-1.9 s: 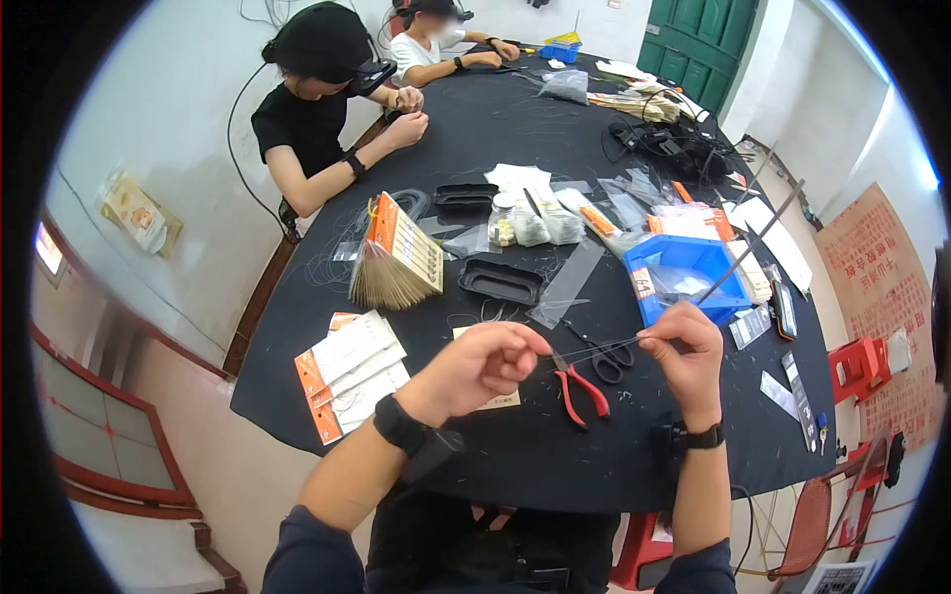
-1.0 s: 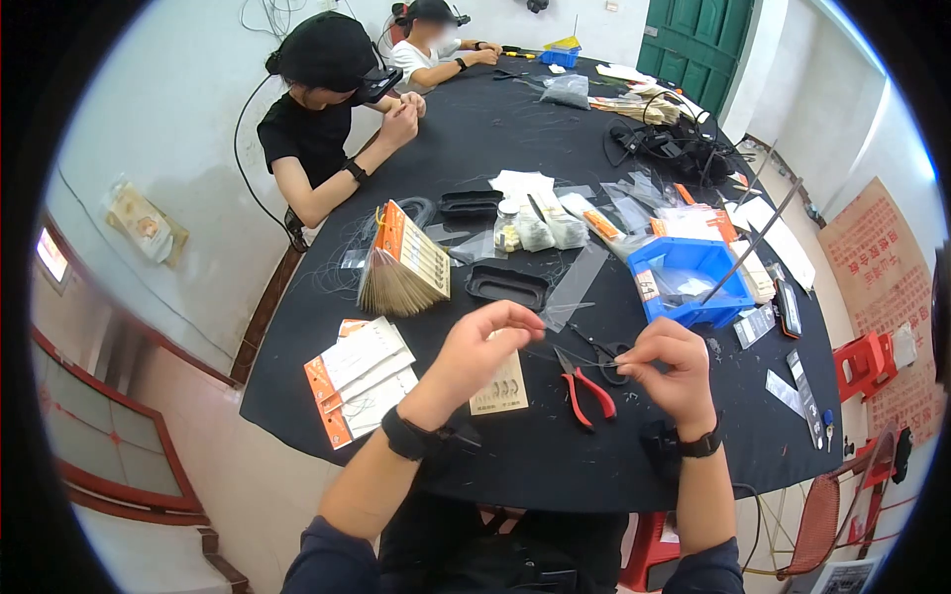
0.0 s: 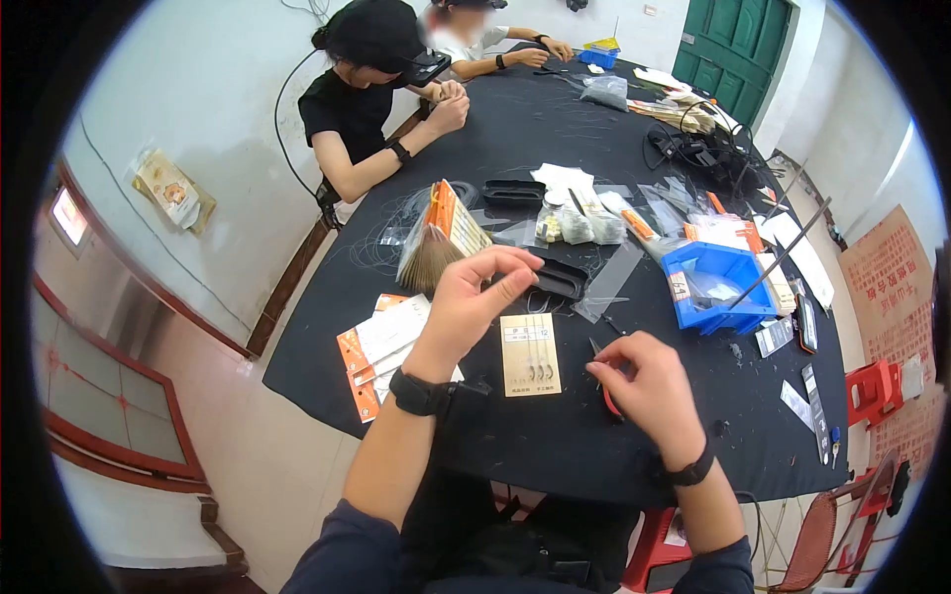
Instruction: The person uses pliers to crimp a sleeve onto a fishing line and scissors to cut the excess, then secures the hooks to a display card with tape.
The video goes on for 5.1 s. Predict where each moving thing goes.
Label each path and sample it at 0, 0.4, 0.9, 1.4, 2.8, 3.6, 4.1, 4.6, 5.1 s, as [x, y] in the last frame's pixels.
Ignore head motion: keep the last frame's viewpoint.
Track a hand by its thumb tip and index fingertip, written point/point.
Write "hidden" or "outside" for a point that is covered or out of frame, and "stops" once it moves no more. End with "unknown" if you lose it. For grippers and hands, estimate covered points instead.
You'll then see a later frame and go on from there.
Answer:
tan fishing hook display card: [530, 355] [511, 360] [523, 369] [526, 368] [543, 346] [580, 331] [595, 328] [591, 328] [585, 329]
thin fishing line: [541, 282] [535, 306] [551, 307] [553, 319] [586, 340] [581, 336] [577, 336] [572, 328] [569, 324]
left hand: [528, 273]/[534, 279] [528, 277]/[536, 286] [550, 298]/[553, 310] [554, 305]/[556, 319] [578, 342]/[577, 349] [566, 337]/[570, 339] [571, 326]/[561, 335] [568, 322]/[560, 329] [564, 318]/[556, 325]
right hand: [595, 370]/[608, 363] [517, 393]/[568, 368] [548, 410]/[586, 371] [563, 395]/[586, 353] [602, 328]/[623, 297] [660, 320]/[679, 291] [678, 323]/[695, 298] [671, 332]/[662, 316] [666, 338]/[655, 322]

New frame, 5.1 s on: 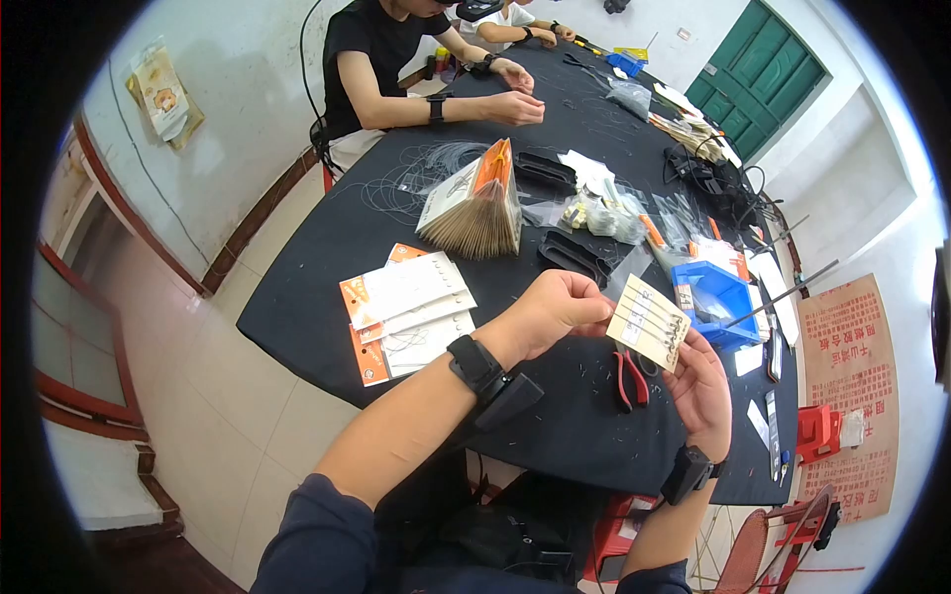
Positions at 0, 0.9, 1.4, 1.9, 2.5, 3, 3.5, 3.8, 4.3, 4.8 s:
tan fishing hook display card: [648, 322] [636, 323] [631, 301] [633, 296] [613, 280] [611, 282] [611, 283] [612, 284] stops
left hand: [608, 307]/[600, 312] [618, 308]/[623, 312] [612, 294]/[624, 298] [617, 311]/[619, 312] [618, 305]/[622, 293] [618, 315]/[620, 292] [619, 319]/[620, 292] [622, 323]/[619, 290] [617, 328]/[612, 289] [578, 264]/[592, 267]
right hand: [687, 343]/[677, 326] [652, 356]/[640, 334] [647, 346]/[640, 326] [638, 346]/[627, 331] [637, 327]/[635, 332] [633, 334]/[631, 339] [630, 338]/[630, 340] [628, 340]/[628, 343] [622, 343]/[622, 346] [631, 340]/[630, 343]

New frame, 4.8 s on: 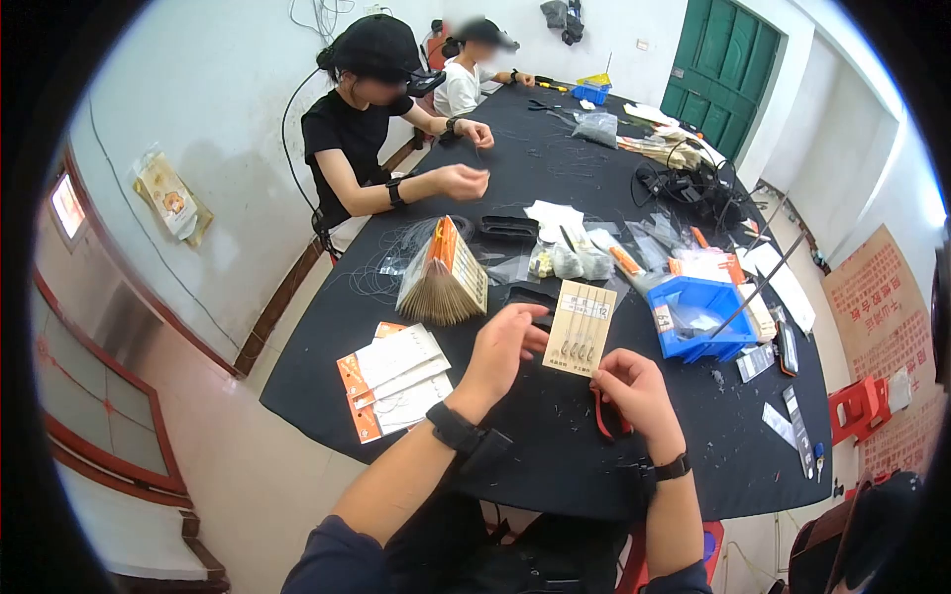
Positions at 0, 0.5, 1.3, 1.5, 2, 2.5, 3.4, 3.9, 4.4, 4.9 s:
tan fishing hook display card: [580, 328] [555, 369] [565, 357] [564, 349] [559, 342] stops
left hand: [524, 315]/[546, 313] [514, 318]/[563, 298] [525, 317]/[570, 327] [518, 310]/[565, 319] [498, 306]/[525, 290] [508, 316]/[520, 346] [519, 318]/[530, 344] [526, 318]/[534, 346] stops
right hand: [596, 374]/[596, 377] [587, 397]/[589, 398] [586, 389]/[585, 391] [587, 386]/[588, 388] [587, 375]/[593, 378] [613, 278]/[620, 284] [598, 204]/[598, 191] [596, 202]/[602, 203] stops

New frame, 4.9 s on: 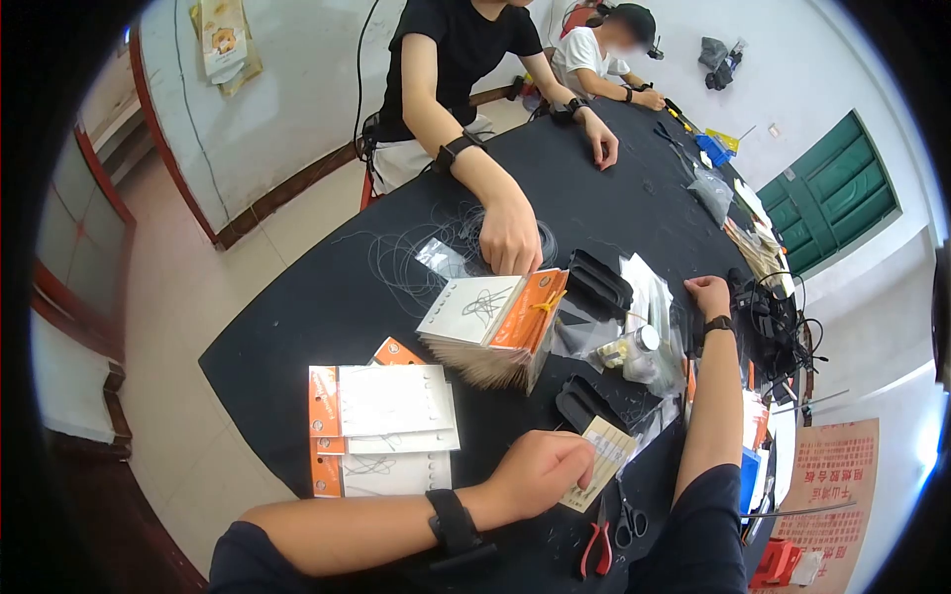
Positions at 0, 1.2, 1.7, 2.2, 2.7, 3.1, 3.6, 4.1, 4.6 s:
thin fishing line: hidden [624, 494] [601, 533] [600, 538] [600, 543] [602, 542] [604, 540] [614, 530] [629, 521]
left hand: [583, 454]/[575, 479] [608, 472]/[626, 468] [600, 530]/[593, 526] [599, 524]/[589, 525] [596, 536]/[585, 540] [597, 537]/[588, 539] [600, 541]/[590, 541] [601, 536]/[595, 536] [604, 515]/[599, 522]
right hand: [686, 283]/[692, 287] [615, 542]/[624, 540] [617, 537]/[627, 536] [613, 545]/[638, 526] [607, 549]/[631, 530] [611, 546]/[636, 528] [611, 541]/[623, 530] [635, 523]/[637, 522] [649, 523]/[652, 524]

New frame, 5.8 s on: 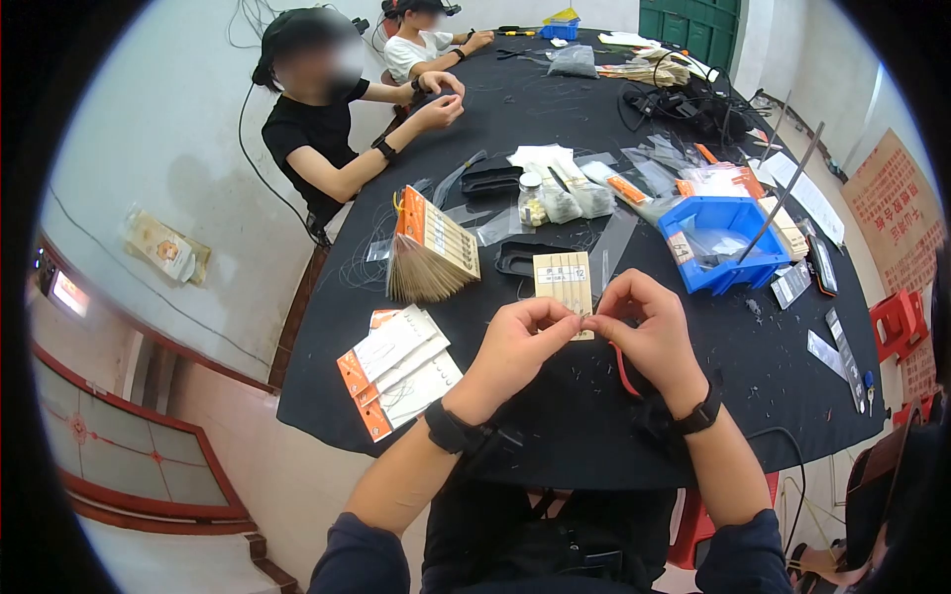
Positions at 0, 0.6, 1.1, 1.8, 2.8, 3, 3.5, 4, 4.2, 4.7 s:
thin fishing line: [584, 321] [585, 319] [589, 322] [588, 327] [614, 298] [613, 296] [607, 295] [613, 324] [612, 329] [610, 332]
left hand: [576, 321]/[579, 328] [578, 323]/[581, 330] [579, 327]/[580, 332] [582, 331]/[582, 338] [533, 320]/[549, 332] [562, 346]/[563, 346] [573, 290]/[586, 272] [606, 333]/[600, 325] [608, 337]/[599, 334] [602, 341]/[598, 340]
right hand: [591, 320]/[600, 309] [603, 320]/[603, 311] [609, 316]/[610, 310] [594, 328]/[592, 315] [666, 259]/[665, 267] [655, 264]/[656, 274] [626, 293]/[626, 305] [621, 310]/[632, 325] [619, 315]/[627, 328] [617, 318]/[624, 332]

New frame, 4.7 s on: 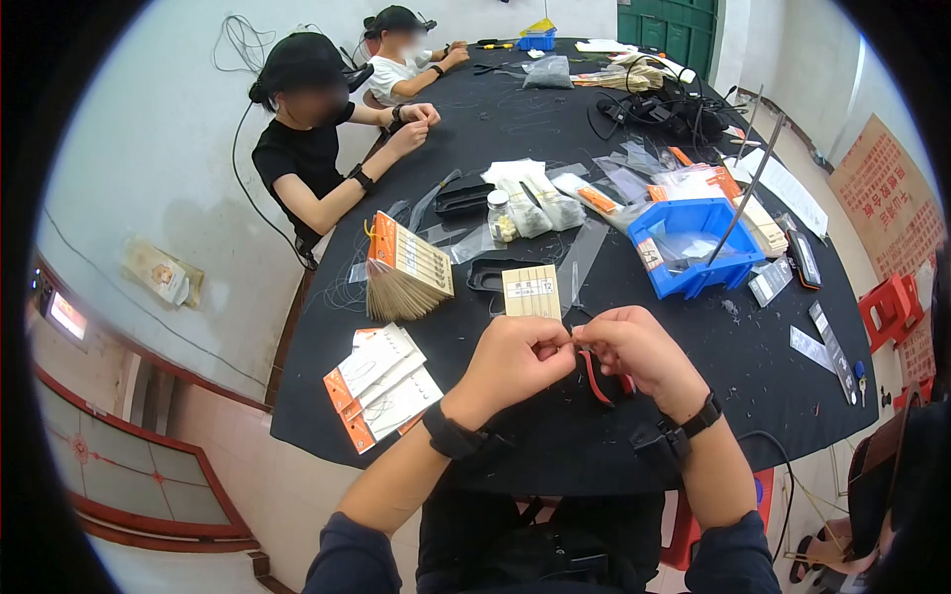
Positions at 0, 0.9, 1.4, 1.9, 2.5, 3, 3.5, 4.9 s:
thin fishing line: [574, 342] [574, 317] [596, 301] [577, 305] [565, 335] [562, 327] [559, 323] [551, 331]
left hand: [566, 351]/[562, 350] [549, 331]/[562, 316] [538, 367]/[570, 366] [539, 321]/[544, 268] [555, 344]/[553, 337] [551, 335]/[550, 337] [549, 332]/[550, 334] [539, 331]/[542, 339]
right hand: [579, 328]/[587, 341] [590, 306]/[591, 322] [638, 260]/[635, 276] [597, 294]/[598, 312] [571, 323]/[578, 339] [573, 308]/[569, 330] [571, 317]/[574, 323] [566, 337]/[568, 327]

